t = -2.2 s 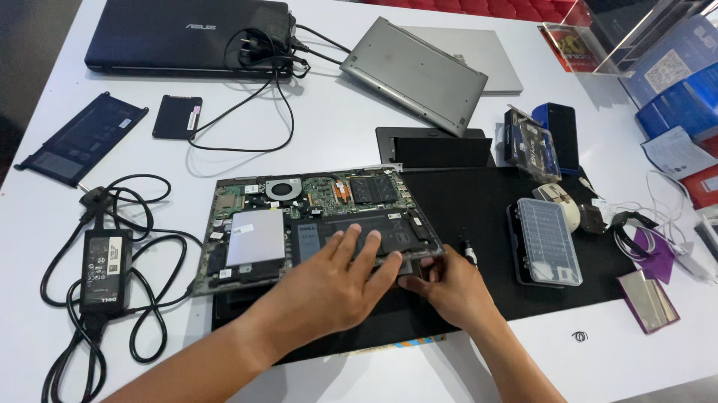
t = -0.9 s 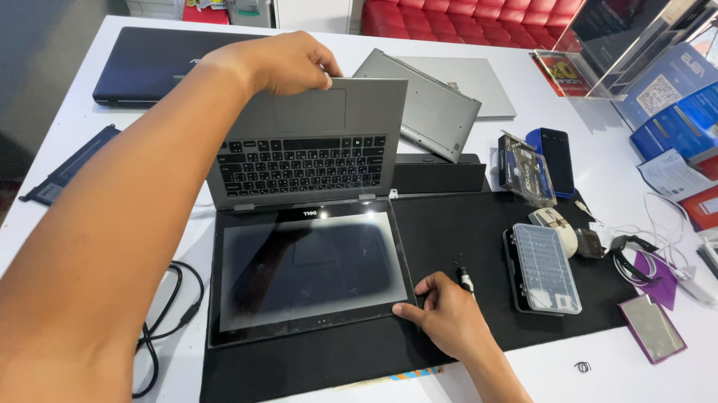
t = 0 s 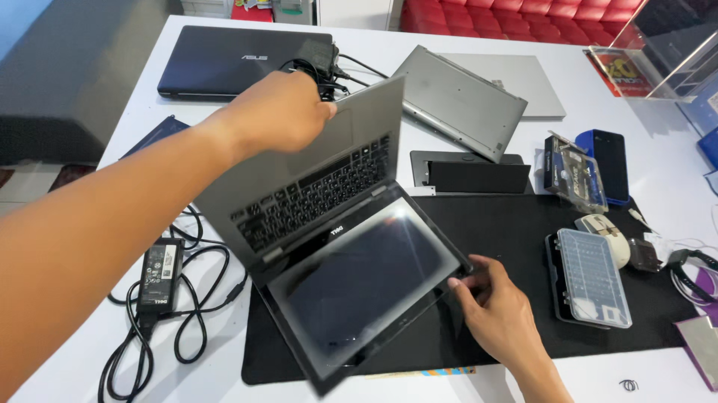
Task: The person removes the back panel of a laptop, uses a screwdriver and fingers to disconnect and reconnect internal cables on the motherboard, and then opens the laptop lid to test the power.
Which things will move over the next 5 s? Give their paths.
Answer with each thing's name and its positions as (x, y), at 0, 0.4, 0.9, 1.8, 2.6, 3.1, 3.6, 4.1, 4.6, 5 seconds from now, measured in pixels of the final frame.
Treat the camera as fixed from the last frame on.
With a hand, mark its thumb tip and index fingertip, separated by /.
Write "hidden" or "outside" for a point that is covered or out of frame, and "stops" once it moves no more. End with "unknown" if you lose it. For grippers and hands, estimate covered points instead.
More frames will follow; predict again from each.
gray Dell laptop: (331, 229) (321, 255) (320, 277) (325, 283) (332, 286) (329, 272) (327, 273) (322, 279) (351, 288) (356, 292)
left hand: (330, 104)/(290, 122) (259, 156)/(216, 191) (221, 226)/(242, 267) (207, 279)/(237, 290) (238, 246)/(218, 292) (247, 246)/(189, 147) (239, 250)/(186, 150) (180, 212)/(179, 177) (184, 315)/(191, 298) (207, 390)/(207, 368)
right hand: (454, 283)/(470, 262) (445, 267)/(449, 234) (420, 217)/(422, 190) (438, 353)/(433, 316) outside/(380, 402) outside/(379, 382) outside/(376, 398) outside/(425, 394) (540, 373)/(532, 351) (556, 346)/(556, 328)

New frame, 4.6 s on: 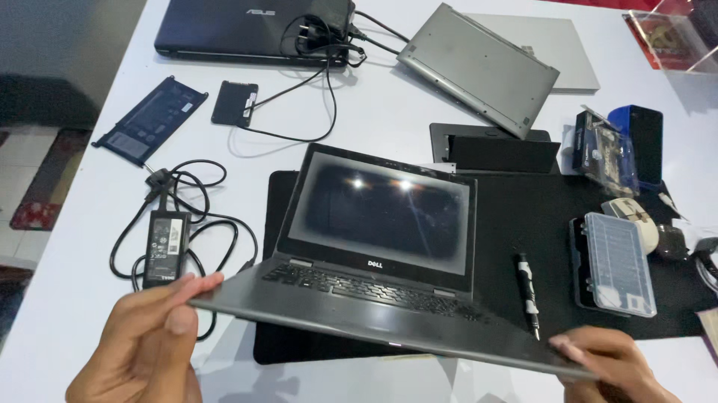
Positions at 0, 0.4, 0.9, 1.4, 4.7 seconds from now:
left hand: (195, 304)/(201, 283) (220, 375)/(220, 354) (219, 383)/(223, 359) (204, 383)/(220, 345) (235, 234)/(245, 238)
right hand: (566, 366)/(558, 344) (587, 340)/(588, 323) (601, 359)/(587, 333) (639, 377)/(621, 336) (644, 334)/(606, 317)

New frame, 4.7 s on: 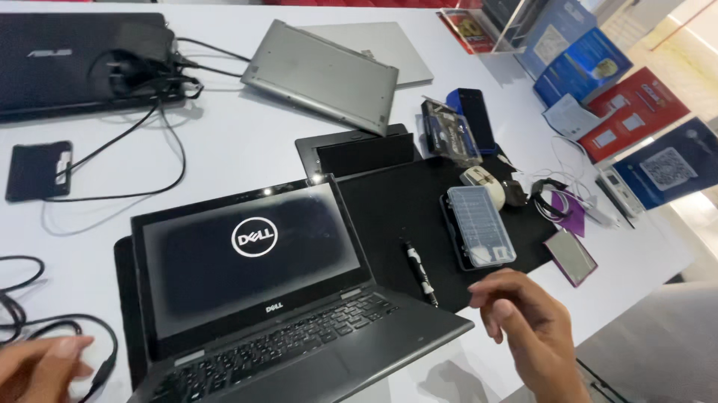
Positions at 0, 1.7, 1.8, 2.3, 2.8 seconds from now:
left hand: (70, 340)/(91, 337) (101, 210)/(118, 223) (101, 210)/(117, 221) (103, 206)/(112, 215) (83, 206)/(96, 207)
right hand: (496, 293)/(471, 286) (480, 371)/(480, 370) (477, 365)/(478, 365) (484, 357)/(472, 347) (487, 337)/(469, 323)

